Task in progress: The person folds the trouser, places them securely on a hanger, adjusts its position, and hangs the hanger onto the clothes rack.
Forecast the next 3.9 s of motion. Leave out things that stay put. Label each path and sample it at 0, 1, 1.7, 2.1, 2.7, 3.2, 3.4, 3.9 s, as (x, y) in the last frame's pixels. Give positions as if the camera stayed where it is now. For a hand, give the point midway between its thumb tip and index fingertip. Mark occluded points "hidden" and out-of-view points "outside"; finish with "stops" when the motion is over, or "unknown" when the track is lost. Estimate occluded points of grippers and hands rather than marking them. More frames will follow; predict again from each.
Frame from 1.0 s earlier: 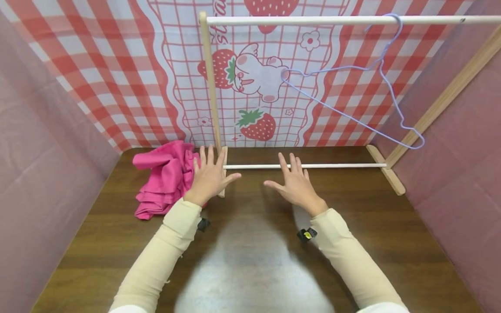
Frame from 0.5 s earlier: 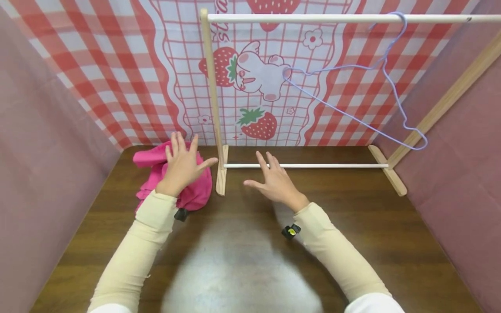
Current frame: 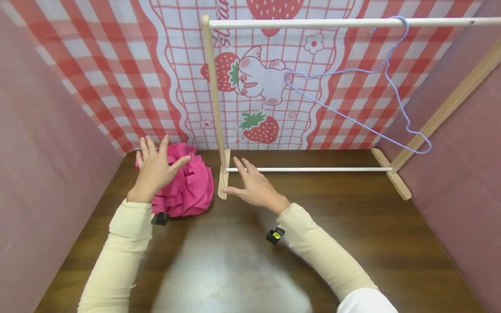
left hand: (184, 145) (154, 154) (173, 169) (173, 173) (170, 176) stops
right hand: (235, 173) (208, 175) (196, 188) stops

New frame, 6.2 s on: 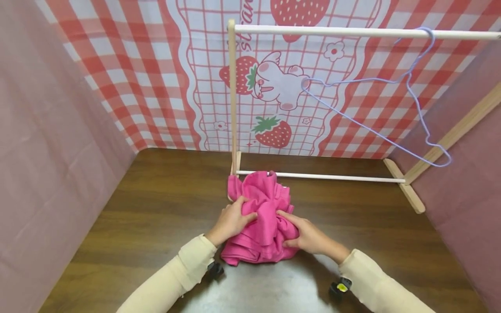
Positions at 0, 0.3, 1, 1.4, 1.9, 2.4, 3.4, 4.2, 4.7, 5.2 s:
left hand: (258, 206) (258, 207) (243, 203) (247, 203) (248, 203) (246, 204) (200, 196) (165, 200) (158, 200) (147, 205)
right hand: (284, 227) (283, 229) (291, 205) (288, 194) (284, 197) (286, 197) (344, 194) (401, 212) (418, 245) unknown

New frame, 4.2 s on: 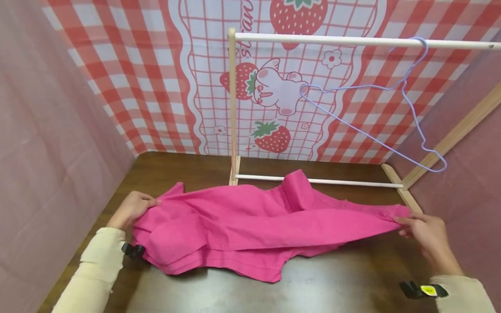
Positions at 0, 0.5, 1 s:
left hand: (165, 203) (158, 202) (147, 207)
right hand: (398, 216) (415, 249) unknown

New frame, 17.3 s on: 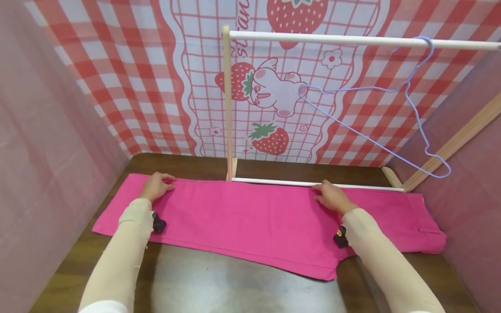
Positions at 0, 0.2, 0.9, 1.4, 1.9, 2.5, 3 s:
left hand: (181, 182) (180, 183) (178, 177) (163, 195) (130, 207) (115, 206) (117, 209)
right hand: (317, 193) (316, 193) (318, 193) (320, 209) (331, 219) (330, 219) (337, 220)

